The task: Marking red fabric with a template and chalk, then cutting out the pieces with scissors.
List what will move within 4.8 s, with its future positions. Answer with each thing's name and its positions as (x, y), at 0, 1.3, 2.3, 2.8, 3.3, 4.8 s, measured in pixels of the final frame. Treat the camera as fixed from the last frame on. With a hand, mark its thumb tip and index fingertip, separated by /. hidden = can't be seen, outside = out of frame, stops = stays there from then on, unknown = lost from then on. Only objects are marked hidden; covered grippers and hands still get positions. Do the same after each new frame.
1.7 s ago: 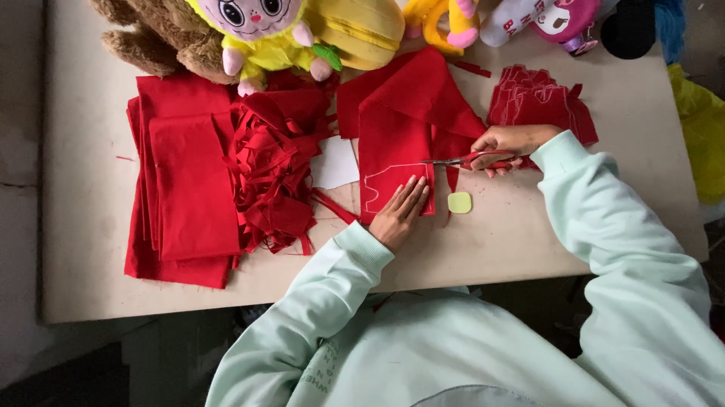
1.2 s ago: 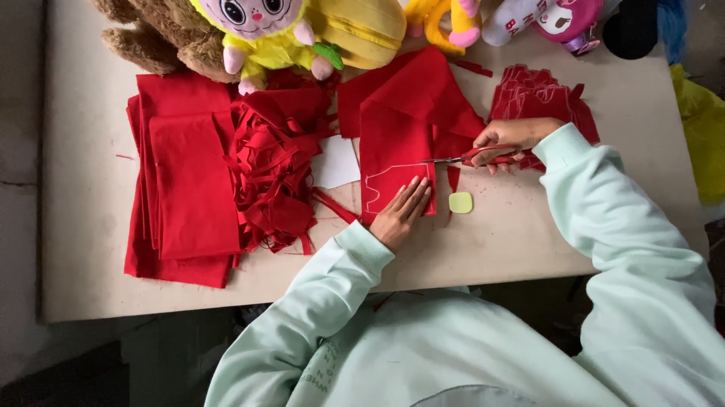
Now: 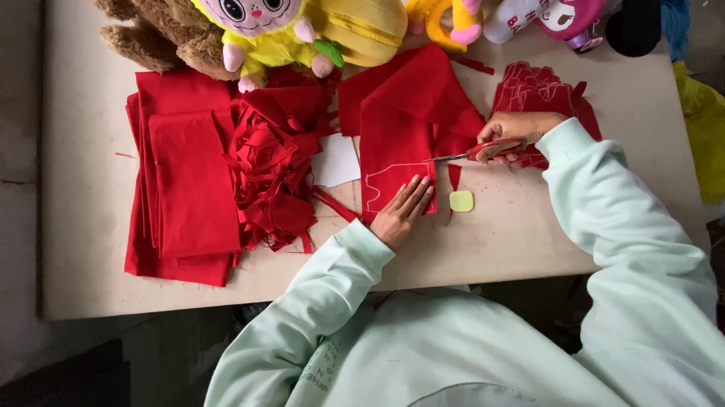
red-handled scissors: (471, 154) (465, 156) (464, 156) (462, 156) (462, 157) (456, 158)
right hand: (478, 164)/(484, 165) (469, 164)/(475, 170) (470, 164)/(475, 169) (462, 159)/(472, 169) (465, 160)/(473, 166) (458, 167)/(467, 171)

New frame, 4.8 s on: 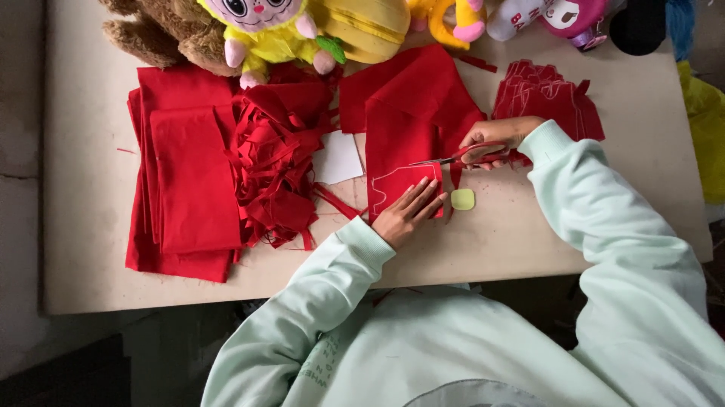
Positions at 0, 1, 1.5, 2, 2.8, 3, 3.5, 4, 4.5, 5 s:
red-handled scissors: (458, 157) (454, 158) (448, 159) (448, 159) (444, 161) (443, 161) (442, 161) (438, 162) stops
right hand: (460, 166)/(468, 170) (455, 163)/(465, 167) (448, 164)/(459, 171) (448, 164)/(461, 168) (444, 165)/(456, 171) (444, 165)/(457, 171) (445, 168)/(458, 170) (438, 168)/(453, 172) (440, 169)/(455, 170) (436, 172)/(449, 174)

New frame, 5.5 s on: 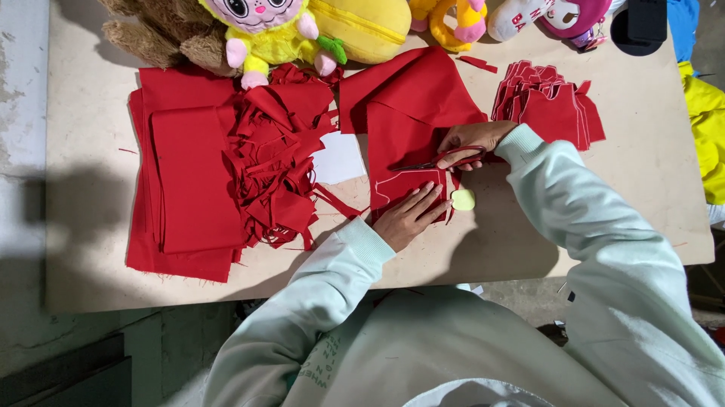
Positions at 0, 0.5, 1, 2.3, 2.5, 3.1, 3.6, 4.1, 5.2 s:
red-handled scissors: (435, 164) (431, 166) (429, 165) (425, 166) (424, 166) (417, 168) (418, 169) (412, 170) (430, 159)
left hand: (427, 218)/(450, 204) (427, 218)/(450, 205) (428, 218)/(450, 204) (428, 219)/(449, 206) (429, 221)/(450, 207) (430, 219)/(450, 207) (430, 221)/(451, 208) (430, 222)/(452, 210) (389, 215)/(405, 197)
right hand: (437, 170)/(452, 171) (434, 177)/(450, 175) (432, 173)/(451, 169) (427, 172)/(440, 172) (426, 174)/(442, 174) (418, 171)/(437, 174) (420, 178)/(434, 179) (414, 177)/(431, 178) (420, 181)/(431, 154)

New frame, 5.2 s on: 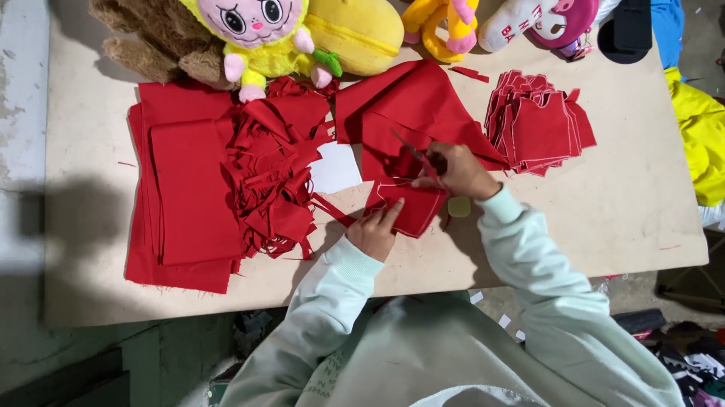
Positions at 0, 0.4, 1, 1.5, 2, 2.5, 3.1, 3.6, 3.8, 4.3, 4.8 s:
red-handled scissors: (426, 165) (415, 185) (434, 189) (442, 193) (438, 219) (437, 215) (439, 211) (442, 209) (442, 208) (438, 206) (440, 201)
chalk-outlined red fabric piece: (404, 207) (385, 191) (389, 192) (376, 171) (373, 157) (378, 158) (376, 151) (375, 148) (375, 147) (378, 144) (388, 144)
left hand: (387, 221)/(402, 203) (373, 214)/(385, 190) (393, 205)/(392, 183) (389, 183)/(375, 150) (387, 175)/(369, 138) (392, 177)/(376, 140) (395, 177)/(375, 134) (393, 172)/(371, 128) (393, 172)/(369, 127) (393, 169)/(374, 123) (403, 171)/(385, 125)
right hand: (417, 187)/(426, 160) (401, 201)/(412, 181) (409, 200)/(421, 185) (427, 207)/(428, 204) (431, 238)/(429, 237) (433, 233)/(431, 233) (437, 231)/(434, 229) (439, 228)/(442, 229) (437, 226)/(440, 228) (435, 221)/(434, 228) (435, 214)/(433, 221)

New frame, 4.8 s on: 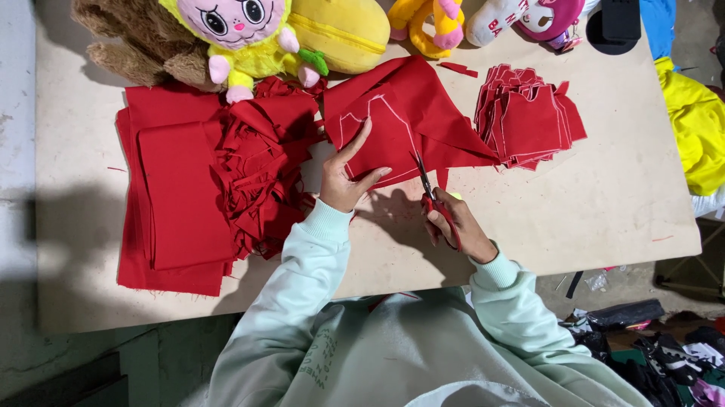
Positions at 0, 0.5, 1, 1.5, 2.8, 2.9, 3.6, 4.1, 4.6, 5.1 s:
red-handled scissors: (431, 198) (426, 196) (420, 197) stops
chalk-outlined red fabric piece: (375, 142) (369, 141) (360, 141) (355, 142) (360, 145) (361, 146) stops
left hand: (391, 169)/(371, 123) (385, 165)/(364, 119) (376, 166)/(355, 120) (372, 168)/(350, 121) (374, 169)/(354, 126) (376, 171)/(357, 125) (377, 172)/(358, 127) stops
right hand: (426, 212)/(425, 218) (421, 211)/(422, 217) (416, 211)/(418, 216) (412, 214)/(415, 219) (413, 211)/(412, 220) (412, 212)/(410, 222) (415, 210)/(414, 218) stops

